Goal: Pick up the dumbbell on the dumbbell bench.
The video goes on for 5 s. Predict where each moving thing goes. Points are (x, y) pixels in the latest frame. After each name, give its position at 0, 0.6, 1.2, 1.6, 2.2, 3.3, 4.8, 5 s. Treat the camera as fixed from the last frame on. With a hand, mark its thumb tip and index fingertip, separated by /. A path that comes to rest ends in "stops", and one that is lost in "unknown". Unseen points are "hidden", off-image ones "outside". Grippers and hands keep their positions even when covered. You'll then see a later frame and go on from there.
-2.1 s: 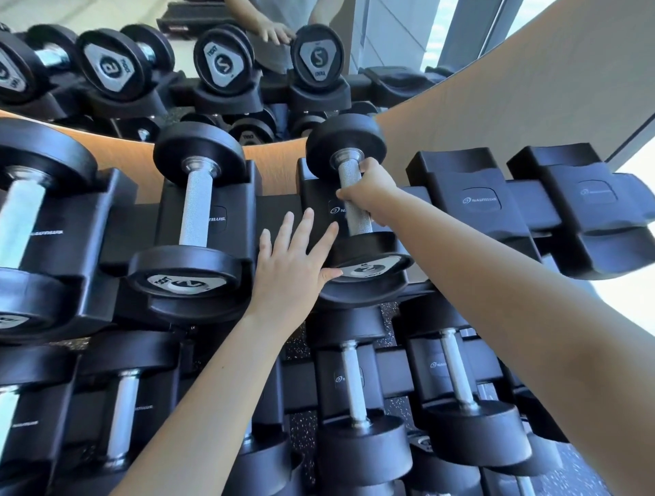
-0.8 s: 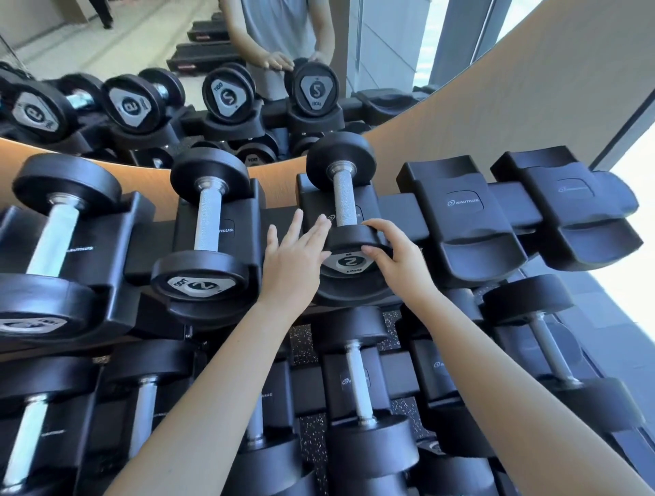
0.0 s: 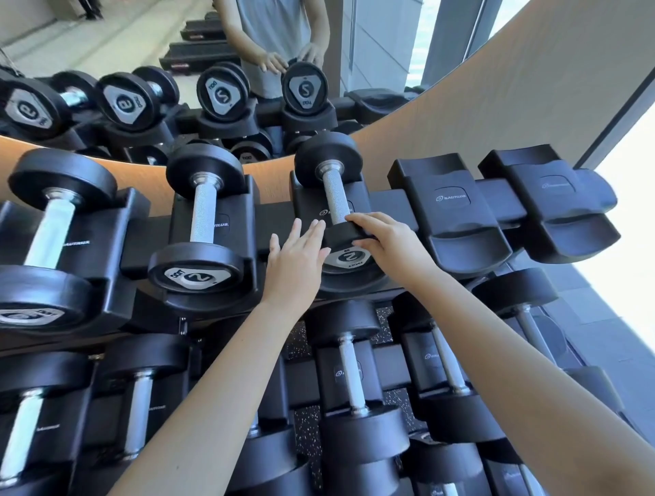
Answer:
left hand: (323, 245)/(317, 219) (327, 288)/(317, 251) (302, 422)/(292, 385) outside/(273, 460) outside unknown
right hand: (355, 241)/(346, 214) (364, 269)/(368, 230) (348, 425)/(352, 379) outside/(328, 445) outside unknown

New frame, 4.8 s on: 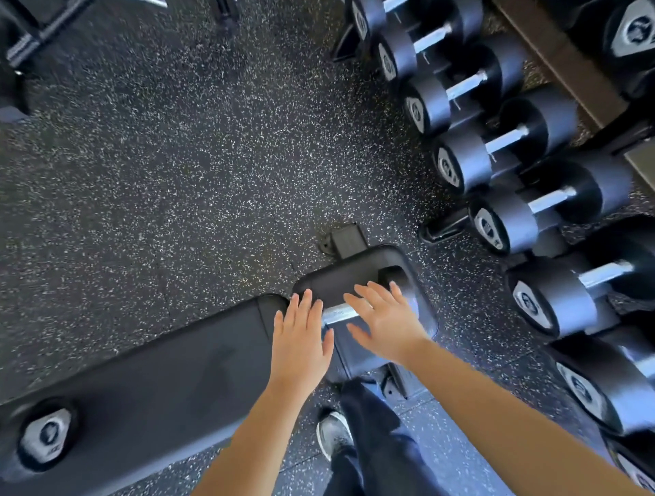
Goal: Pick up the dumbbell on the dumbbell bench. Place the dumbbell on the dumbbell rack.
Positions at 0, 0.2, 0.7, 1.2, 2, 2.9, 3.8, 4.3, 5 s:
black 4 kg dumbbell: (350, 311) (350, 311) (353, 316) (354, 313) (392, 332) (554, 433) outside hidden outside
left hand: (326, 343)/(317, 314) (323, 333)/(313, 308) (321, 331)/(316, 305) (319, 332)/(316, 306) (330, 327)/(340, 285) (563, 438)/(537, 266) unknown
right hand: (353, 331)/(353, 310) (341, 323)/(338, 305) (335, 315)/(328, 301) (341, 317)/(329, 305) (363, 334)/(356, 308) outside/(527, 390) unknown

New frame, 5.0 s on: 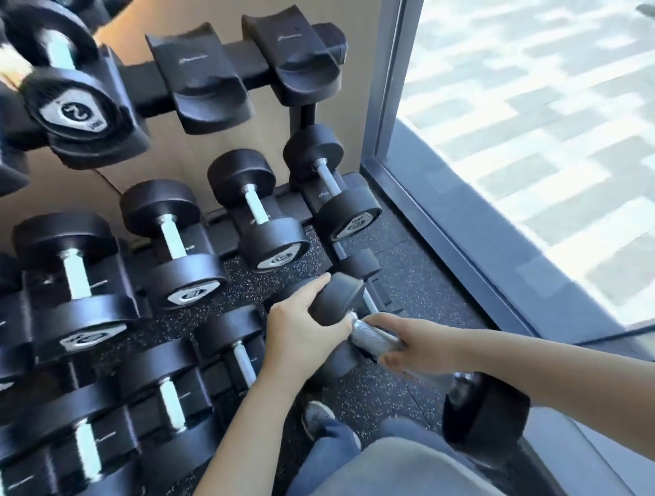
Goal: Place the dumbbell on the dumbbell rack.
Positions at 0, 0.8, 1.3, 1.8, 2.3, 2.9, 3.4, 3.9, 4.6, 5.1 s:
black 4 kg dumbbell: (406, 357) (316, 261) (263, 142) (215, 72) (207, 56) (195, 50) (178, 28) (180, 30) stops
left hand: (353, 317)/(330, 273) (267, 236)/(248, 204) (217, 98)/(200, 62) (168, 19)/outside (179, 62)/(158, 26) (183, 60)/(163, 31) (182, 66)/(165, 37) (176, 62)/(171, 45) (185, 76)/(173, 60) (199, 148)/(195, 139)
right hand: (376, 358)/(356, 321) (296, 270)/(282, 250) (237, 140)/(231, 123) (188, 55)/(194, 41) (177, 36)/(189, 22) (185, 37)/(187, 23) (196, 55)/(194, 26) (210, 65)/(203, 35) (222, 74)/(220, 45) (242, 146)/(238, 122)

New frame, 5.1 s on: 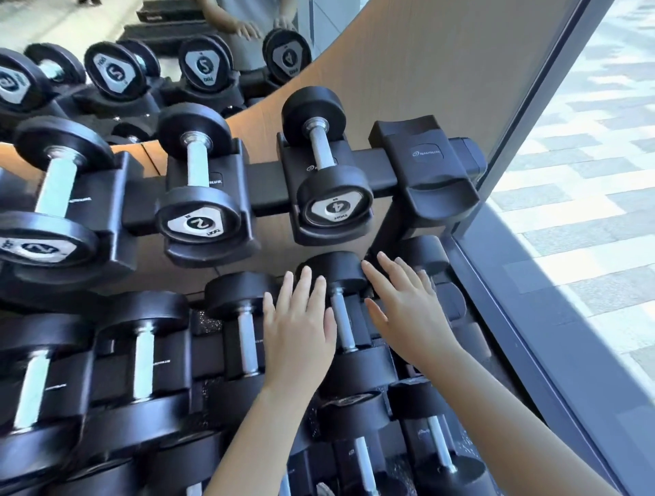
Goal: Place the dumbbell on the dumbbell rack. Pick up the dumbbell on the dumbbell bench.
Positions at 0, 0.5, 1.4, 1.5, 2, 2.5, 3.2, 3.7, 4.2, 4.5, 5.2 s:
left hand: (327, 309)/(319, 286) (339, 398)/(329, 358) outside outside unknown
right hand: (372, 304)/(370, 270) (384, 383)/(376, 338) outside outside unknown

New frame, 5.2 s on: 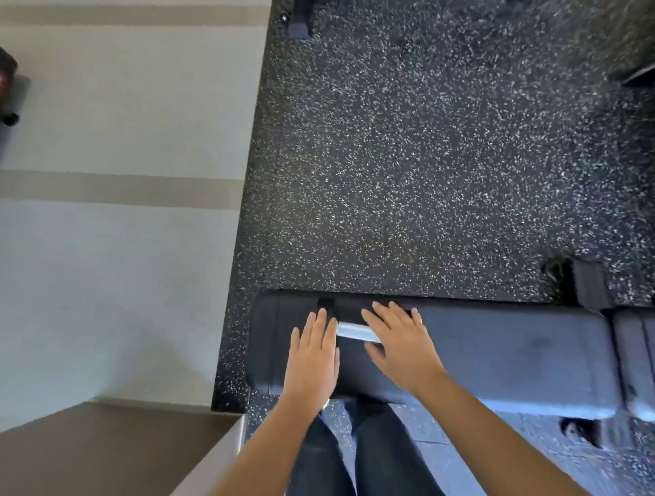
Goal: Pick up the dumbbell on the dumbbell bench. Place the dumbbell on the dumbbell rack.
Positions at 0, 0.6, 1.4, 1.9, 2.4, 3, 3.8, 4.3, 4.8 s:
black 4 kg dumbbell: (363, 332) (363, 332) (366, 349) (385, 384) outside outside hidden hidden hidden
left hand: (336, 350)/(331, 326) (327, 348)/(328, 315) (325, 355)/(328, 324) (338, 349)/(337, 306) (394, 441)/(413, 380) outside unknown
right hand: (371, 365)/(370, 331) (352, 338)/(350, 313) (358, 353)/(350, 338) (364, 383)/(362, 349) outside/(413, 415) outside unknown

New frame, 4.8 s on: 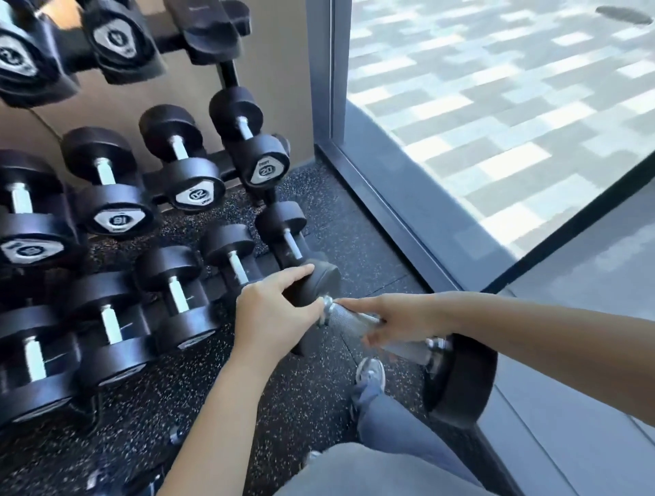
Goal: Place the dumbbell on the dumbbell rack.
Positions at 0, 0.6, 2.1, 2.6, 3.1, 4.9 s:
black 4 kg dumbbell: (382, 333) (370, 169) outside outside outside outside
left hand: (324, 297)/(312, 263) (327, 149)/(313, 128) unknown
right hand: (360, 340)/(326, 297) (356, 181)/(324, 161) outside outside outside outside

